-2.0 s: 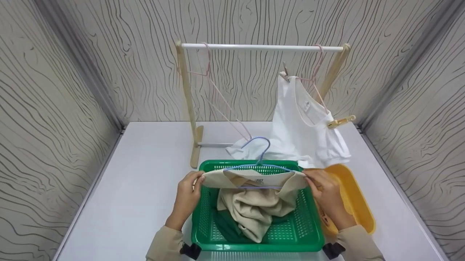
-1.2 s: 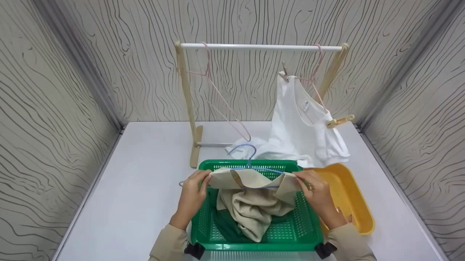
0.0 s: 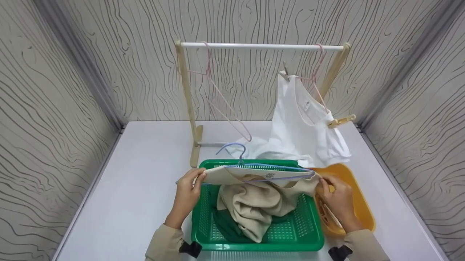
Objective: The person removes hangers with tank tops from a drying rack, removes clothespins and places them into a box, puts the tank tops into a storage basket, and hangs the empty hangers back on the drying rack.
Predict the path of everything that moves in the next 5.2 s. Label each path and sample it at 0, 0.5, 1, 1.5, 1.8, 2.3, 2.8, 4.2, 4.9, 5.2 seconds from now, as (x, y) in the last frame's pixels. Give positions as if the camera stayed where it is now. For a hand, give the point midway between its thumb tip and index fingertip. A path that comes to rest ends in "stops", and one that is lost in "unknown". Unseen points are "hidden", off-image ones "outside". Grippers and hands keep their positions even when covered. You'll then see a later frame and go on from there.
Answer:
blue wire hanger: (243, 167) (244, 166) (246, 166) (249, 171) (252, 173) (253, 174) (261, 173) (313, 162) (300, 148) (291, 145)
left hand: (213, 178) (215, 178) (216, 179) (220, 181) (222, 181) (223, 182) (220, 180) (215, 183) (225, 190) (227, 191)
right hand: (325, 184) (310, 196) (300, 206) (319, 183) (314, 183) (313, 189) (322, 186) (379, 192) (362, 183) (352, 179)

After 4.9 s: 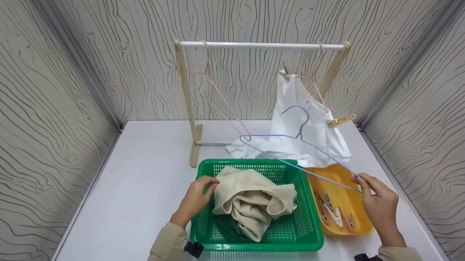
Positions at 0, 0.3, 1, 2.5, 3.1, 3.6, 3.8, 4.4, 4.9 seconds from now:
blue wire hanger: (300, 148) (290, 144) (278, 136) (273, 92) (268, 85) (264, 88) (263, 89) (260, 90) (259, 94)
right hand: (362, 183) (352, 178) (339, 169) (325, 131) (316, 123) (309, 124) (306, 126) (295, 135) (298, 137)

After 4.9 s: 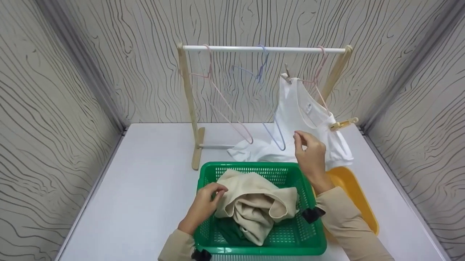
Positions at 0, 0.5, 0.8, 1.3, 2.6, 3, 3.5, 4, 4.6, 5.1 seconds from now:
yellow clothespin: (344, 124) (344, 124) (344, 124) (344, 124) (344, 124) (344, 124) (342, 124) (343, 123) (340, 128) (339, 132)
grayish-pink clothespin: (288, 75) (288, 75) (288, 75) (288, 75) (288, 75) (288, 75) (277, 74) (273, 69) (269, 71) (269, 71)
left hand: (232, 197) (233, 197) (233, 197) (233, 197) (233, 189) (235, 191) (236, 192) (241, 191) (246, 192) (249, 191)
right hand: (300, 140) (311, 140) (321, 140) (336, 142) (345, 144) (344, 143) (345, 143) (346, 142) (343, 147) (342, 151)

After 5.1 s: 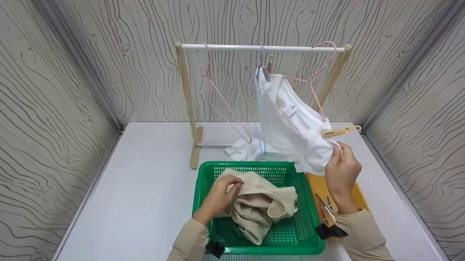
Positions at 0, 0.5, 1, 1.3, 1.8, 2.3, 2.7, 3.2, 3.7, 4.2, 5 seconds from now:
white tank top: (290, 133) (287, 137) (285, 138) (284, 138) (283, 138) (281, 138) (283, 138) (292, 141) (298, 145) (299, 146) (293, 148)
pink wire hanger: (310, 87) (311, 95) (310, 97) (310, 100) (309, 101) (305, 102) (308, 100) (322, 101) (332, 106) (334, 107) (327, 109)
yellow clothespin: (338, 132) (336, 142) (332, 146) (330, 147) (328, 148) (325, 150) (328, 149) (339, 150) (348, 155) (349, 156) (343, 157)
grayish-pink clothespin: (268, 70) (268, 76) (267, 78) (267, 78) (267, 79) (263, 79) (265, 78) (279, 75) (290, 79) (292, 81) (285, 83)
left hand: (248, 190) (259, 191) (277, 194) (288, 187) (293, 178) (298, 178) (293, 176) (281, 164) (283, 169) (279, 176) (272, 169)
right hand: (341, 151) (338, 161) (335, 165) (332, 166) (330, 167) (326, 168) (329, 168) (339, 168) (348, 172) (350, 173) (345, 173)

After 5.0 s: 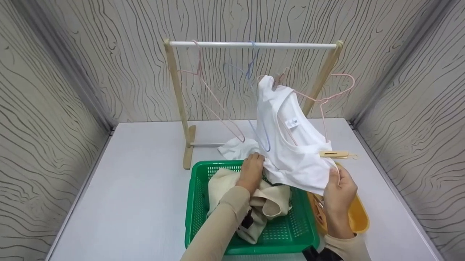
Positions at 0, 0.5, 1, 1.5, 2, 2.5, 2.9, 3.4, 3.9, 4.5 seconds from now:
white tank top: (287, 146) (288, 146) (291, 148) (288, 159) (287, 161) (286, 161) (285, 162) (281, 164) (281, 165) (278, 172)
pink wire hanger: (320, 107) (322, 107) (325, 111) (318, 118) (318, 119) (318, 119) (319, 119) (317, 122) (317, 122) (315, 125)
yellow clothespin: (336, 154) (338, 155) (340, 158) (336, 163) (336, 162) (335, 163) (336, 165) (335, 166) stops
grayish-pink clothespin: (278, 80) (280, 81) (284, 84) (280, 98) (279, 99) (279, 98) (280, 99) (277, 102) (277, 103) (273, 107)
left hand: (266, 167) (264, 157) (263, 154) (271, 180) (257, 172) (254, 168) (251, 162) (243, 153) (245, 152) (250, 146)
right hand: (338, 170) (340, 171) (342, 174) (339, 179) (339, 179) (338, 180) (339, 181) (340, 183) (341, 184) (343, 186)

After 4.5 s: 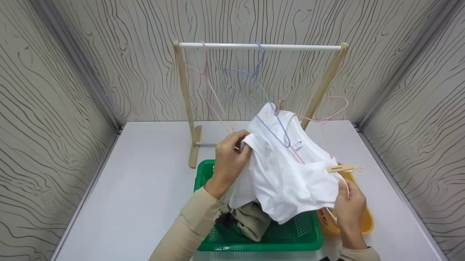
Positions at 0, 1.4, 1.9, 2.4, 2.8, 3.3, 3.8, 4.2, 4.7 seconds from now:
white tank top: (282, 170) (280, 190) (278, 194) (274, 198) (273, 199) (270, 203) (265, 205) (263, 207) (259, 204)
pink wire hanger: (319, 125) (311, 134) (297, 140) (290, 149) (290, 150) (284, 155) (276, 163) (268, 172) (260, 168)
yellow clothespin: (341, 169) (340, 175) (335, 178) (330, 182) (333, 184) (330, 188) (325, 189) (322, 194) (313, 187)
grayish-pink clothespin: (278, 107) (269, 121) (254, 130) (241, 139) (241, 139) (231, 150) (220, 160) (213, 177) (204, 176)
left hand: (255, 145) (249, 202) (247, 217) (246, 214) (237, 199) (212, 181) (204, 173) (211, 179) (203, 179)
right hand: (346, 186) (348, 192) (342, 195) (337, 199) (339, 201) (339, 205) (334, 207) (332, 211) (325, 204)

